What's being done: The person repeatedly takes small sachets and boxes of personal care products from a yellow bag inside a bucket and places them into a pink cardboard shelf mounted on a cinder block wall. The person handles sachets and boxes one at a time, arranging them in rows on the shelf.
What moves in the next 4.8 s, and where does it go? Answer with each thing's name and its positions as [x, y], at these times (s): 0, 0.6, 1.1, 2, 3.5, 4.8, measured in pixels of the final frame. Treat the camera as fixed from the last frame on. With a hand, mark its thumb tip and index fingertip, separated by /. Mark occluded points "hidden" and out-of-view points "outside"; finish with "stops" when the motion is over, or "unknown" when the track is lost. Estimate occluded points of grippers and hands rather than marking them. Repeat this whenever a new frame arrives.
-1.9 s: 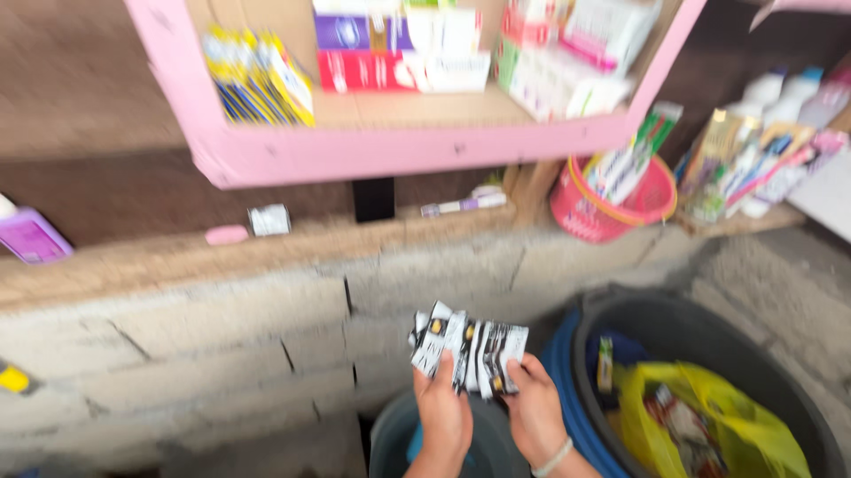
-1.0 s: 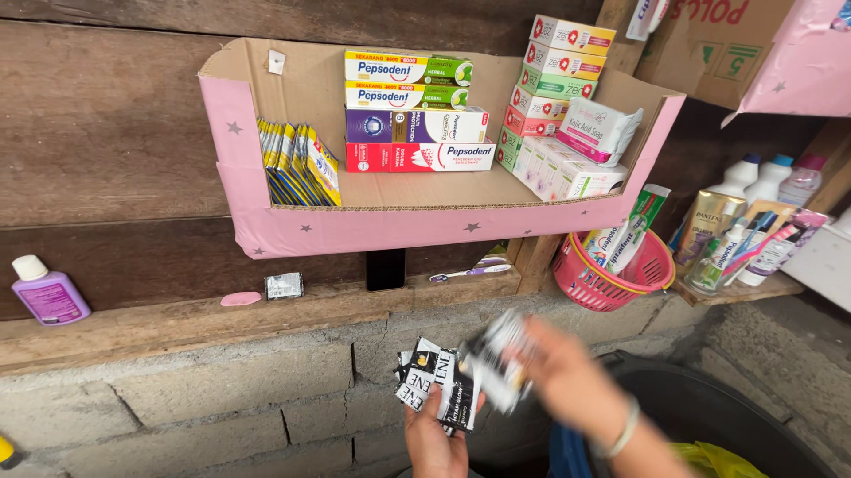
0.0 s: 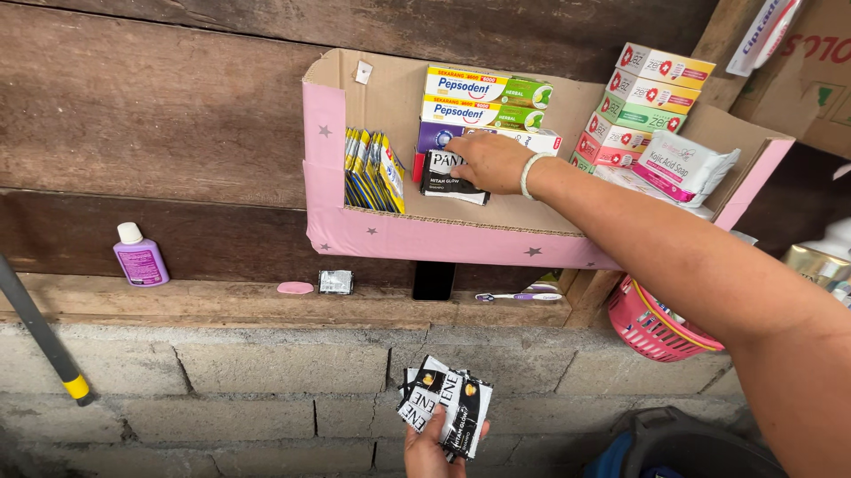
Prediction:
bunch of black and white Pantene sachets: [445, 404] [442, 402] [448, 408] [446, 420] [457, 417] [463, 425]
black and white Pantene sachet: [455, 175] [456, 169] [452, 170] [453, 185] [454, 166] [487, 186]
left hand: [437, 405]/[435, 389] [433, 405]/[432, 388] [441, 408]/[440, 391] [436, 420]/[436, 407] [450, 415]/[450, 400] [455, 425]/[457, 408]
right hand: [453, 174]/[447, 154] [471, 153]/[466, 131] [488, 191]/[461, 163] [464, 176]/[417, 182] [475, 169]/[484, 174] [481, 205]/[491, 172]

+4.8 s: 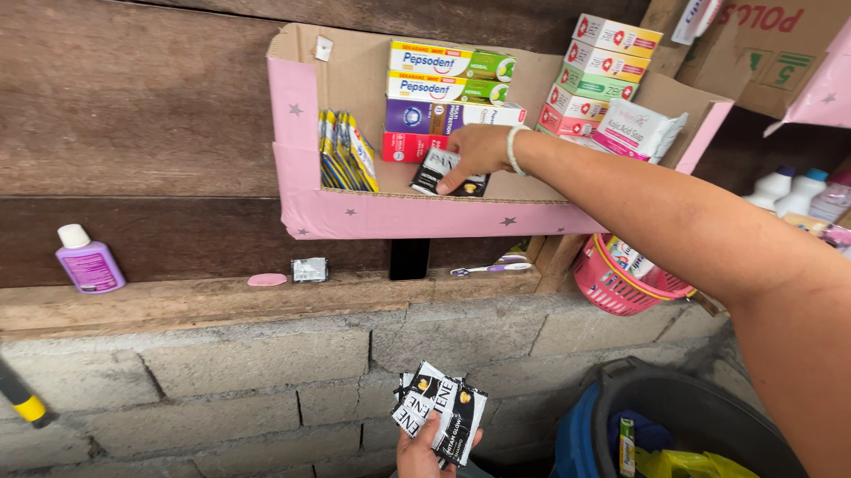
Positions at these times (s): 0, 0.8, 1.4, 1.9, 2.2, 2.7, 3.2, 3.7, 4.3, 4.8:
bunch of black and white Pantene sachets: [440, 410] [462, 404] [466, 401] [467, 400] [469, 399] [465, 397] [473, 356] [507, 312] [513, 339] [525, 360]
black and white Pantene sachet: [449, 175] [539, 161] [560, 165] [562, 160] [564, 153] [561, 147] [554, 158] stops
black and white Pantene sachet: hidden hidden hidden hidden hidden hidden hidden [538, 326] [616, 344] [557, 384]
left hand: [433, 411]/[433, 395] [455, 403]/[453, 384] [459, 398]/[459, 381] [460, 396]/[461, 381] [462, 398]/[463, 380] [458, 401]/[457, 380] [470, 359]/[466, 338] [500, 314]/[496, 297] [505, 334]/[505, 323] [522, 343]/[533, 350]
right hand: [444, 194]/[451, 162] [541, 154]/[548, 139] [561, 151]/[566, 141] [562, 162]/[559, 139] [572, 139]/[561, 122] [564, 130]/[554, 118] [541, 280]/[540, 255] [526, 325]/[527, 278] [616, 341]/[611, 309] [547, 376]/[552, 350]

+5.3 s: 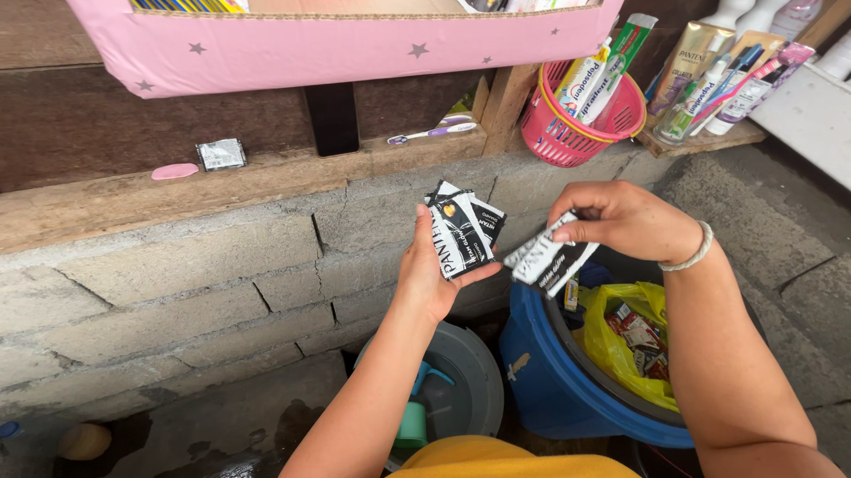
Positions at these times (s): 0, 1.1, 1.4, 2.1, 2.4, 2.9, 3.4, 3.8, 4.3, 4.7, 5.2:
bunch of black and white Pantene sachets: [461, 230] [467, 240] [469, 232] [448, 201] [453, 215] [439, 216] [431, 227] [434, 228] [439, 229] [443, 236] [446, 249]
black and white Pantene sachet: [552, 255] [478, 239] [478, 227] [495, 206] [511, 232] outside outside outside outside [479, 1] [484, 14]
left hand: [419, 207]/[464, 213] [445, 216]/[483, 215] [427, 206]/[477, 204] [475, 215]/[466, 190] [480, 230]/[477, 210] [439, 212]/[452, 207] [432, 222]/[445, 219] [434, 224]/[448, 221] [440, 226]/[452, 222] [444, 232]/[454, 225] [448, 241]/[456, 236]
right hand: [557, 238]/[552, 228] [483, 223]/[485, 211] [493, 206]/[498, 196] [509, 195]/[507, 170] [496, 213]/[491, 205] outside outside outside outside [502, 34]/outside [524, 41]/outside

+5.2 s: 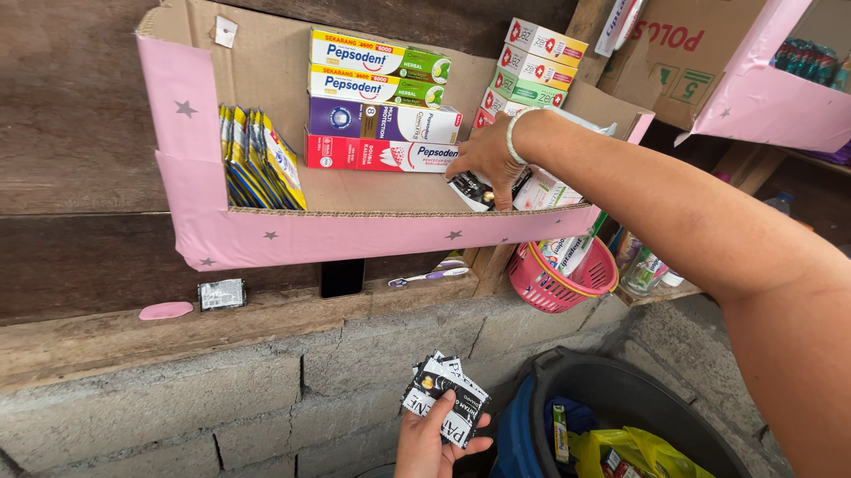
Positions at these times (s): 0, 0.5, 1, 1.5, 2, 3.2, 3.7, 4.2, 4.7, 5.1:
bunch of black and white Pantene sachets: [445, 397] [441, 399] [442, 412] [457, 476] outside [515, 348] [556, 376] [542, 332] [526, 343] [514, 322]
black and white Pantene sachet: [473, 189] [477, 189] [471, 184] hidden hidden [517, 238] [517, 238] [517, 238] hidden hidden
black and white Pantene sachet: hidden hidden hidden hidden hidden [551, 340] [599, 359] [593, 298] [519, 238] [513, 241]
left hand: [449, 389]/[454, 383] [446, 394]/[453, 387] [447, 410]/[452, 395] [442, 473]/[459, 458] outside/[454, 470] [503, 336]/[525, 337] [569, 368]/[582, 359] [541, 319]/[554, 313] [523, 348]/[536, 322] [508, 325]/[520, 295]
right hand: [514, 217]/[448, 178] [525, 216]/[449, 179] [516, 203]/[443, 170] [487, 388]/[446, 337] outside/[463, 454] [585, 352]/[579, 355] [604, 376]/[604, 353] [627, 324]/[627, 327] [530, 223]/[533, 216] [516, 229]/[521, 222]

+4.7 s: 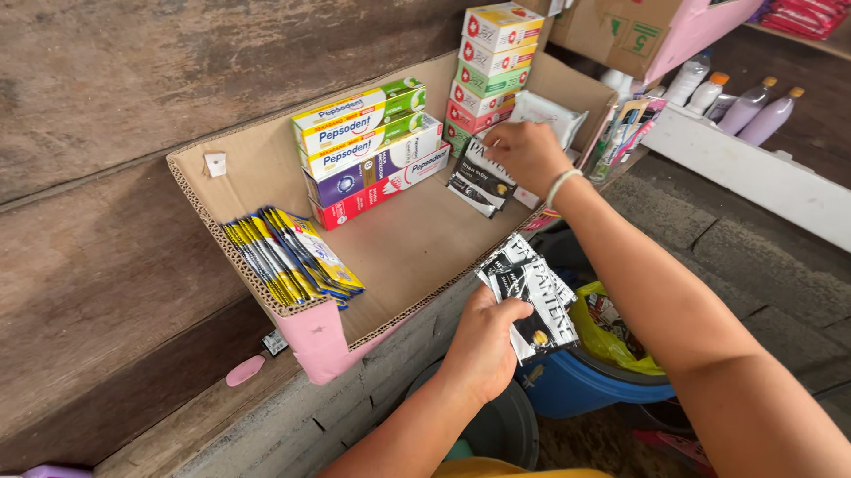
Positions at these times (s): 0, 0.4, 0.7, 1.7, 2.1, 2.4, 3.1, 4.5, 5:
bunch of black and white Pantene sachets: [528, 299] [515, 287] [488, 254] [469, 246] [428, 223] [429, 219] [432, 180] [438, 202] [441, 187]
black and white Pantene sachet: hidden hidden [509, 258] [528, 159] [470, 171] [467, 169] hidden [471, 160] [471, 160]
left hand: [527, 305]/[531, 274] [511, 293]/[511, 257] [489, 255]/[479, 229] [470, 262]/[465, 232] [416, 237]/[403, 209] [417, 232]/[402, 205] [411, 170]/[386, 147] [431, 199]/[413, 181] [438, 175]/[433, 159]
right hand: [488, 154]/[488, 144] [475, 164]/[478, 153] [523, 179]/[525, 171] [549, 147]/[549, 137] [472, 158]/[471, 145] [467, 160]/[470, 148] [445, 160]/[447, 147] [510, 160]/[511, 151] [513, 159]/[516, 151]

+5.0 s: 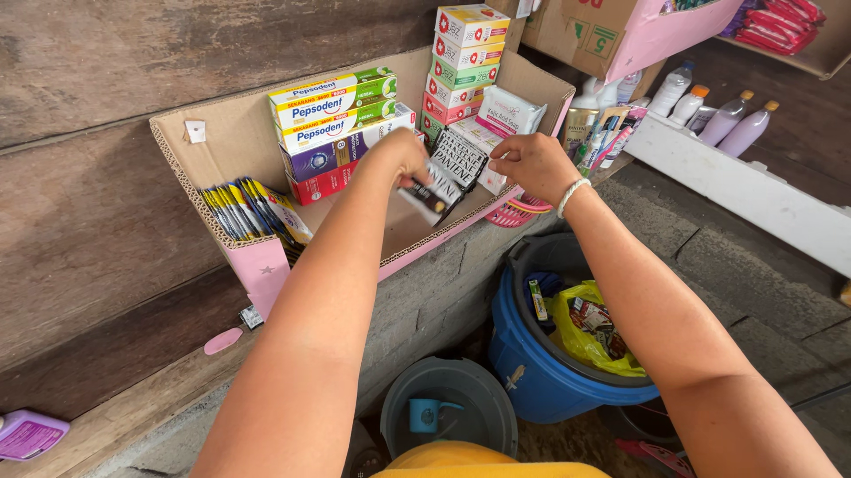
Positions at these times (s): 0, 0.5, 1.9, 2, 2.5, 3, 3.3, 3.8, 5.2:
bunch of black and white Pantene sachets: [431, 194] [457, 175] [449, 186] [446, 183] [440, 183] [434, 183] [432, 189] [448, 198] [474, 196]
left hand: [428, 182]/[425, 168] [450, 164]/[446, 154] [438, 181]/[442, 161] [437, 179]/[442, 160] [421, 193]/[419, 187] [418, 191]/[414, 160] [419, 197]/[413, 167] [444, 219]/[428, 196] [498, 171]/[478, 176]
right hand: [492, 166]/[496, 159] [486, 168]/[489, 167] [450, 174]/[464, 139] [442, 185]/[452, 149] [433, 202]/[441, 160] [437, 199]/[429, 158] [439, 202]/[432, 172] [458, 210]/[439, 184] [542, 182]/[523, 166]

